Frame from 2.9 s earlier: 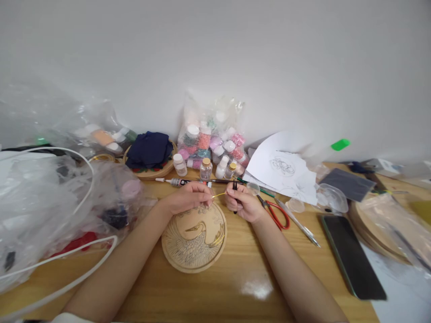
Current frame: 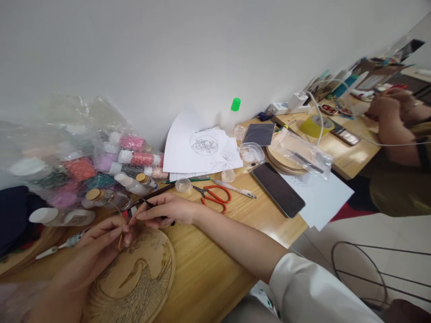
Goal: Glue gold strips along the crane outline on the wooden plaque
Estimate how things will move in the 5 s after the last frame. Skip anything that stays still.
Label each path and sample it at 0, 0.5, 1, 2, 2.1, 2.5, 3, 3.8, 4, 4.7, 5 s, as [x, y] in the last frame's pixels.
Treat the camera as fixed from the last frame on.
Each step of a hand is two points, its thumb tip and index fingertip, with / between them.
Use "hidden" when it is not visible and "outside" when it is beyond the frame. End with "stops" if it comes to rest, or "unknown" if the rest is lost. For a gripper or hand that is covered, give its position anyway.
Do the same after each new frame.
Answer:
black tweezers: [156, 208] [155, 208] [156, 208] [150, 216] [151, 215] [153, 213] [152, 213] [153, 213] [154, 212] [150, 214] [152, 219]
left hand: [128, 227]/[128, 234] [129, 231]/[127, 239] [135, 234]/[129, 236] [126, 235]/[130, 231] [126, 235]/[130, 230] [128, 234]/[132, 229] [128, 234]/[132, 229] [128, 234]/[132, 229] [128, 234]/[132, 229] [127, 234]/[131, 229] [125, 235]/[132, 220]
right hand: [127, 217]/[134, 226] [130, 221]/[130, 224] [135, 226]/[132, 226] [132, 233]/[136, 227] [133, 225]/[137, 224] [137, 215]/[140, 220] [137, 214]/[142, 220] [136, 215]/[145, 216] [135, 215]/[145, 215] [130, 227]/[140, 221] [131, 208]/[137, 221]

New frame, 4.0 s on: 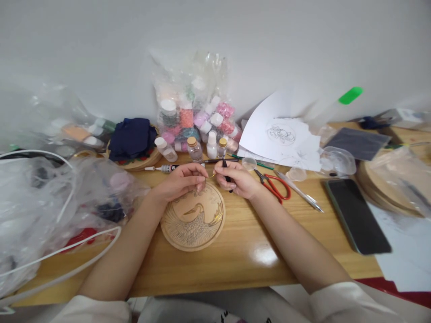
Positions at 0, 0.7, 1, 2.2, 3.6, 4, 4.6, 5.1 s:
black tweezers: [227, 173] [225, 173] [225, 178] [220, 187] [226, 185] [224, 182] stops
right hand: [216, 168]/[217, 173] [212, 175]/[214, 175] [217, 161]/[212, 174] [210, 178]/[207, 194] [212, 180]/[211, 185] [211, 183]/[213, 187] [206, 192]/[212, 188] [208, 190]/[210, 188]

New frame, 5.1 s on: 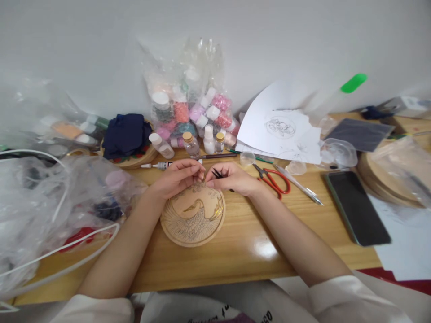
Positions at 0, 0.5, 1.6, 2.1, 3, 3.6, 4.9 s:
left hand: [199, 168]/[203, 170] [200, 168]/[203, 170] [201, 173]/[203, 171] [202, 173]/[201, 176] [211, 181]/[205, 185] [209, 178]/[207, 188] [207, 173]/[204, 183]
right hand: [205, 186]/[207, 184] [207, 186]/[207, 183] [205, 184]/[207, 181] [204, 186]/[205, 182] [208, 172]/[206, 170] [211, 169]/[212, 170] [211, 172]/[211, 172]

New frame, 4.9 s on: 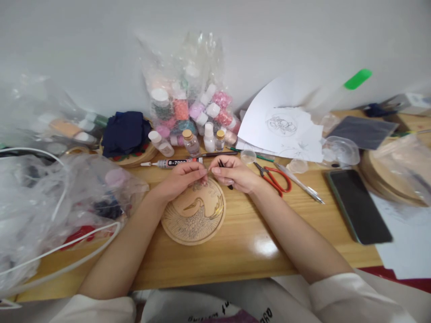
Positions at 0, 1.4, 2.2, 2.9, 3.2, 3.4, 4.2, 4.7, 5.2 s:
black tweezers: [224, 173] [225, 173] [226, 174] [224, 172] [224, 172] [225, 172] [222, 174] [217, 179] [223, 185]
left hand: [207, 171]/[204, 181] [210, 173]/[208, 176] [211, 178]/[212, 176] [211, 178]/[209, 175] [211, 178]/[208, 176] [211, 178]/[207, 176] [209, 176]/[206, 172] [208, 176]/[206, 172] [200, 175]/[198, 178]
right hand: [212, 170]/[212, 170] [212, 169]/[215, 172] [214, 161]/[210, 169] [210, 169]/[216, 170] [210, 171]/[216, 171] [211, 172]/[215, 171] [207, 174]/[213, 173] [203, 171]/[211, 174] [208, 182]/[218, 186]

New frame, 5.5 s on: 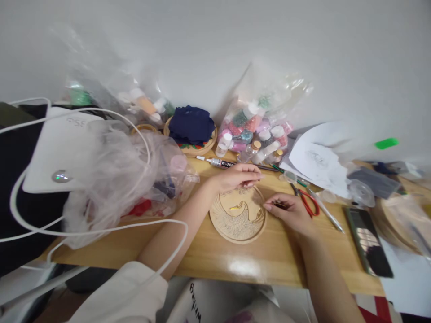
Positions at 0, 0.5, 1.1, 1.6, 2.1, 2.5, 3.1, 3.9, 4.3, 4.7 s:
black tweezers: [280, 205] [273, 205] stops
thin gold strip: [261, 197] [259, 195] [259, 189] stops
right hand: [263, 206]/[264, 208] [257, 205]/[256, 207] [256, 201]/[256, 202] [255, 198]/[253, 198] [254, 196]/[252, 195] [254, 196]/[251, 194] [253, 196]/[251, 193] [253, 195]/[250, 193] [253, 196]/[251, 194] [255, 198]/[251, 196]

